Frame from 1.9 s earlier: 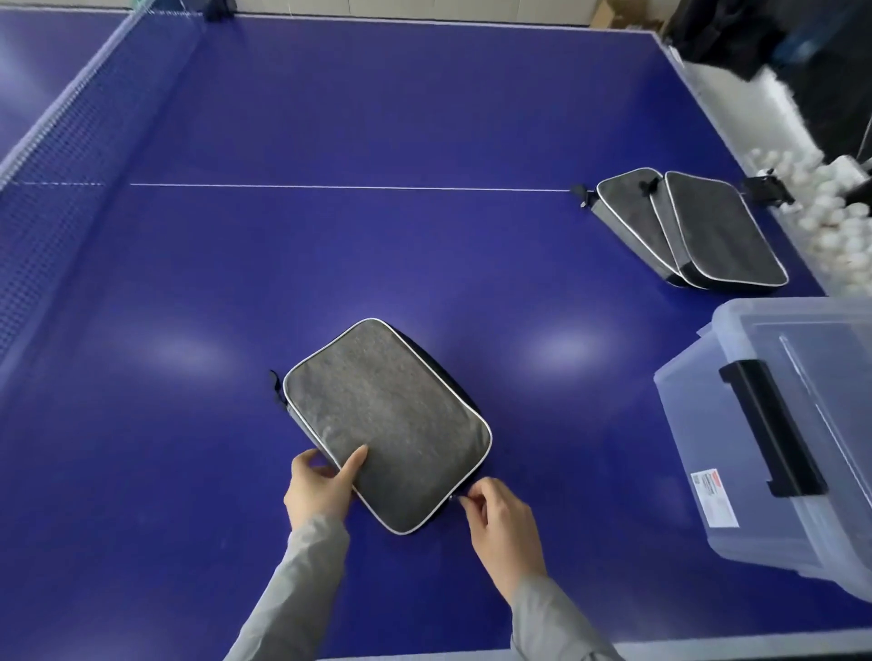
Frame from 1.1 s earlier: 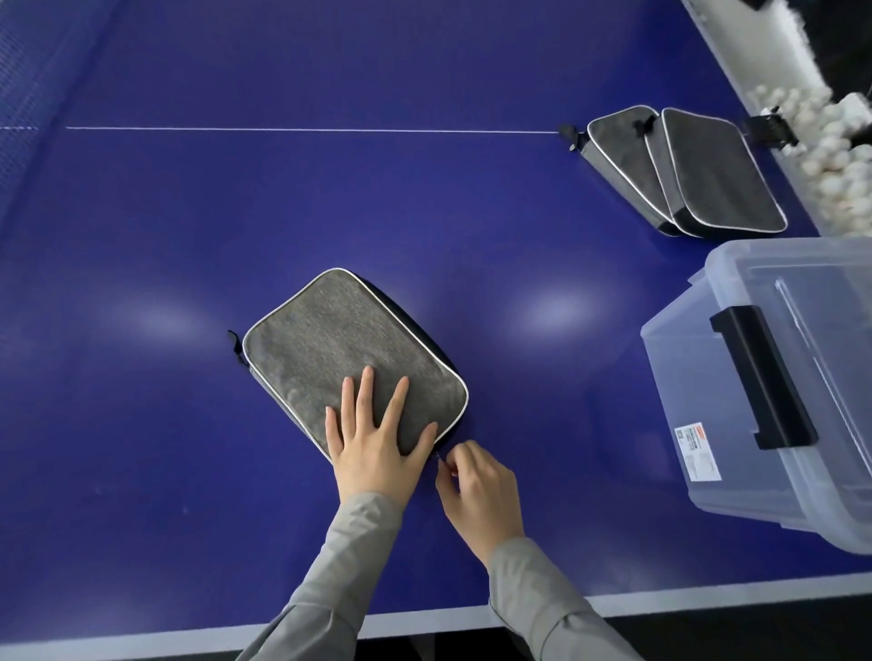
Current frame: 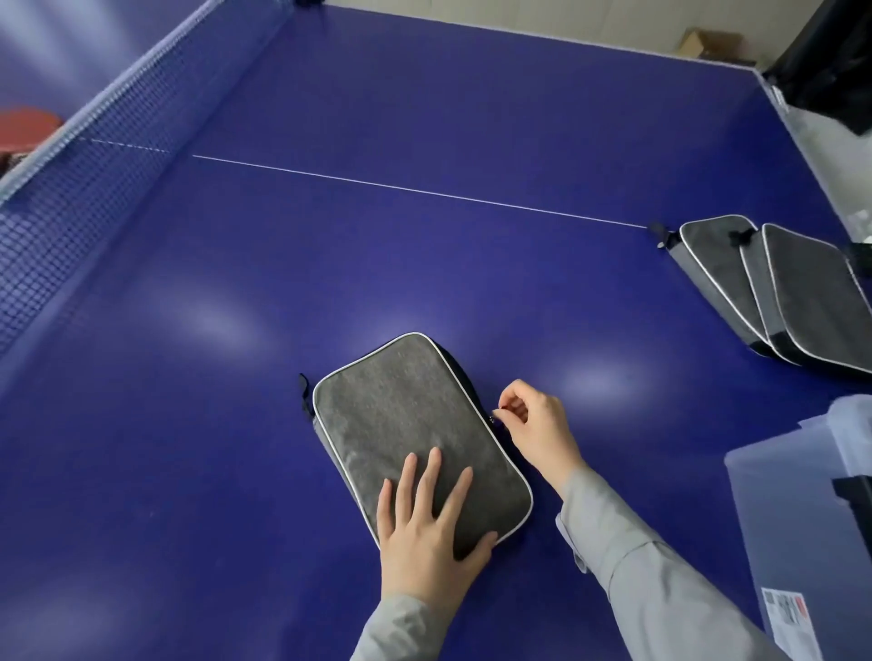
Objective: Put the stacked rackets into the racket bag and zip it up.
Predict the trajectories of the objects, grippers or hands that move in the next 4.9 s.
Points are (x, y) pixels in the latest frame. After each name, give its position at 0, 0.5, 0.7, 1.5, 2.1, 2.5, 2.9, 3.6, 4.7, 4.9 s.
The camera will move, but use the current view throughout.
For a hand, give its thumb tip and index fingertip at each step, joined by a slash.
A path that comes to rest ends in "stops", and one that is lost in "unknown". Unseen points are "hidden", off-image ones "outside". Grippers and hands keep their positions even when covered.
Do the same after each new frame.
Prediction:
gray racket bag with white piping: (420, 450) (423, 461) (423, 460) (464, 447) (467, 425) (465, 421) (483, 407) (473, 400) (267, 417) (191, 453)
left hand: (490, 545)/(468, 481) (363, 442)/(307, 426) (356, 416)/(301, 427) (409, 409)/(389, 395) (414, 421)/(405, 353) (413, 429)/(405, 361) (441, 411)/(430, 341) (492, 368)/(494, 325) (173, 366)/(197, 353) (90, 424)/(133, 413)
right hand: (496, 410)/(502, 412) (484, 399)/(485, 395) (484, 400)/(487, 396) (537, 408)/(539, 398) (568, 430)/(579, 449) (607, 375)/(608, 390) (596, 292)/(592, 313) (518, 271)/(517, 288) (394, 437)/(427, 414) (320, 461)/(353, 431)

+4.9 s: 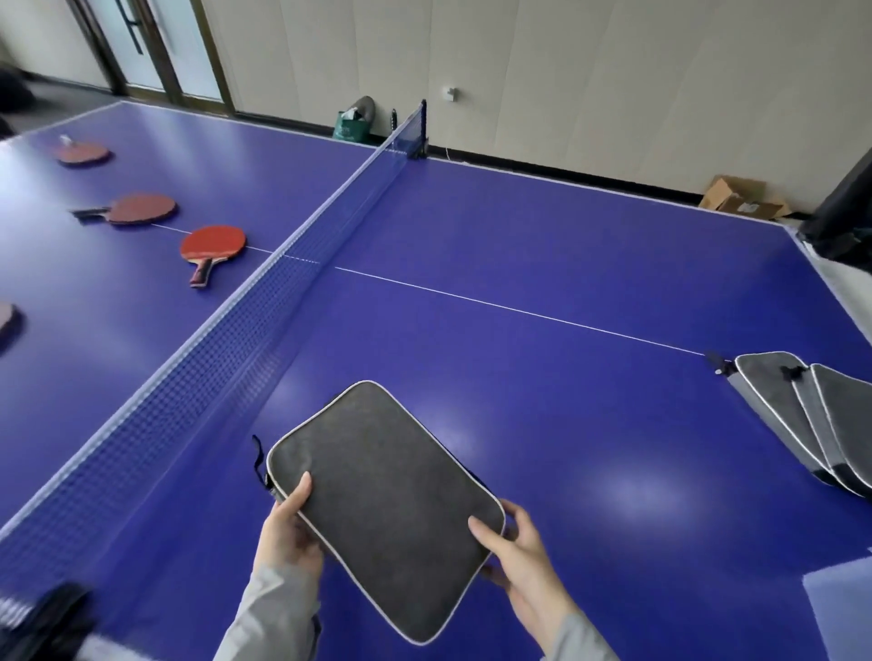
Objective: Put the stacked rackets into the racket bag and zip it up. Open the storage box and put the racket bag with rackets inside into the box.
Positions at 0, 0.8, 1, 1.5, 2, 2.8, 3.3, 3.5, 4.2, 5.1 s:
gray racket bag with white piping: (387, 506) (278, 543) (278, 541) (278, 506) stops
left hand: (318, 474)/(329, 470) (195, 556)/(158, 569) (197, 551)/(174, 569) (274, 509)/(231, 473) (531, 515)/(509, 451) outside outside outside outside outside/(861, 595)
right hand: (467, 527)/(484, 505) (331, 513)/(349, 489) (334, 512)/(354, 486) (394, 513)/(422, 478) (625, 562)/(659, 516) outside outside outside outside outside

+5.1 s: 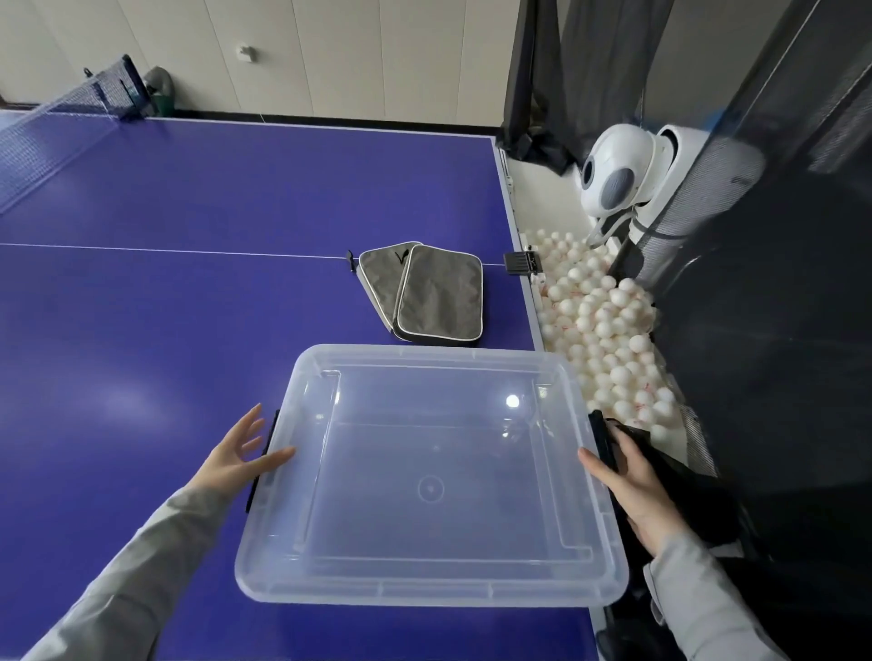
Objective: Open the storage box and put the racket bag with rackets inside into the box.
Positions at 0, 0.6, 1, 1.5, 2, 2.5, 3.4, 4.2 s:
clear plastic box lid: (432, 473) (435, 467) (430, 446) (287, 265) (204, 241) (242, 303) (225, 301) (222, 302)
left hand: (295, 448)/(265, 404) (320, 491)/(273, 443) (306, 473)/(260, 414) (142, 288)/(90, 238) (90, 239)/(61, 220) (155, 305)/(134, 289) (132, 326)/(115, 300) outside
right hand: (576, 452)/(587, 420) (563, 492)/(589, 451) (561, 478)/(593, 427) (393, 287)/(435, 245) (265, 249)/(285, 238) (292, 309)/(321, 299) (259, 330)/(286, 306) outside/(55, 431)

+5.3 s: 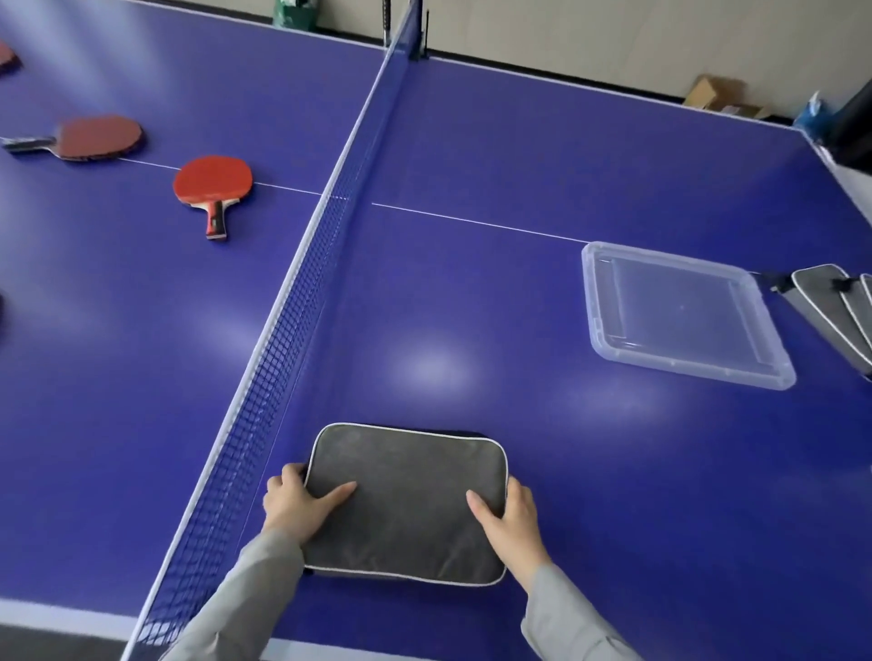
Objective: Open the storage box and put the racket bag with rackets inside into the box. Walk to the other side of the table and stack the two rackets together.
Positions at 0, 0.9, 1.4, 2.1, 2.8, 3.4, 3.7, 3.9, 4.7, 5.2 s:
gray racket bag with white piping: (405, 504) (680, 470) outside outside outside outside outside outside outside hidden
left hand: (356, 488)/(308, 472) (650, 446)/(602, 423) outside outside outside outside outside outside outside outside
right hand: (467, 495)/(488, 486) (857, 513)/outside outside outside outside outside outside outside outside outside

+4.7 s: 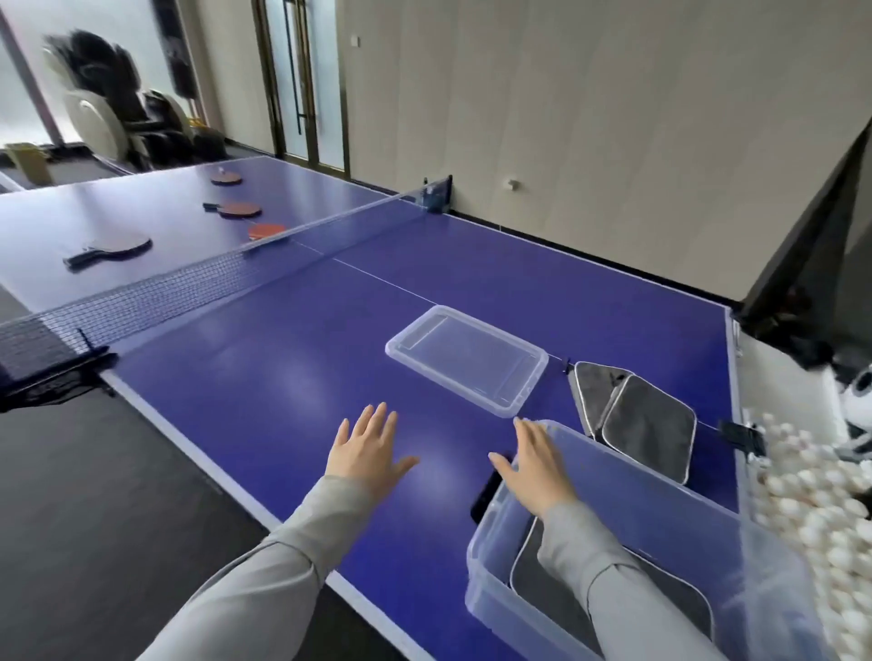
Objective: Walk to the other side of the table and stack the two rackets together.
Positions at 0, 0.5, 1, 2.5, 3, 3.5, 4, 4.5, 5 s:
dark red racket with gray-black handle: (116, 249) (116, 249) (116, 249) (116, 249) (116, 249) (116, 249) (116, 249) (150, 236) (170, 239)
left hand: (415, 450)/(391, 402) (28, 537)/outside outside outside outside (16, 247)/(28, 242) (86, 257)/(81, 254) (125, 245)/(121, 243) (144, 248)/(140, 244)
right hand: (492, 446)/(518, 411) (146, 488)/(179, 441) outside/(23, 473) outside outside (40, 268)/(71, 267) (125, 251)/(148, 250) (216, 241)/(231, 243) (249, 244)/(260, 247)

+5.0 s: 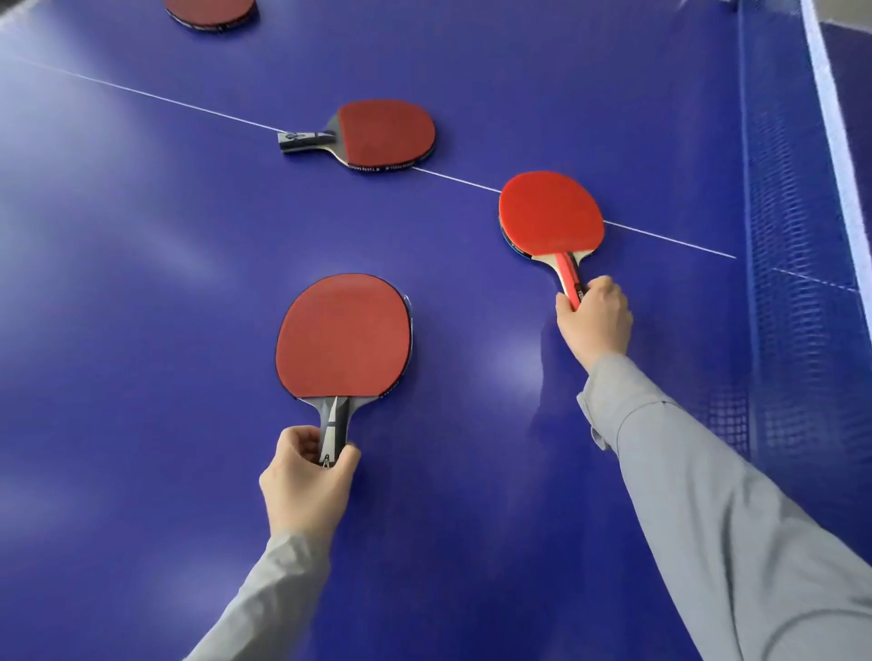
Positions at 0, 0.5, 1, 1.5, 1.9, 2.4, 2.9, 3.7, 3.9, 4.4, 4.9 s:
dark red racket with gray-black handle: (343, 348) (332, 399) (349, 508) (331, 521) (315, 555) (314, 568) (322, 569) (395, 529) (395, 537) outside outside
bright red racket with red-striped handle: (552, 223) (555, 297) (485, 545) (377, 554) (334, 543) (337, 543) (347, 531) (349, 511) (325, 518) outside outside
left hand: (346, 445)/(329, 441) (322, 516)/(302, 511) (315, 649)/(286, 642) outside/(308, 633) outside/(309, 642) outside/(310, 646) outside/(320, 650) outside/(295, 655) outside outside outside
right hand: (562, 293)/(591, 291) (549, 385)/(563, 397) outside outside outside outside outside outside outside outside outside

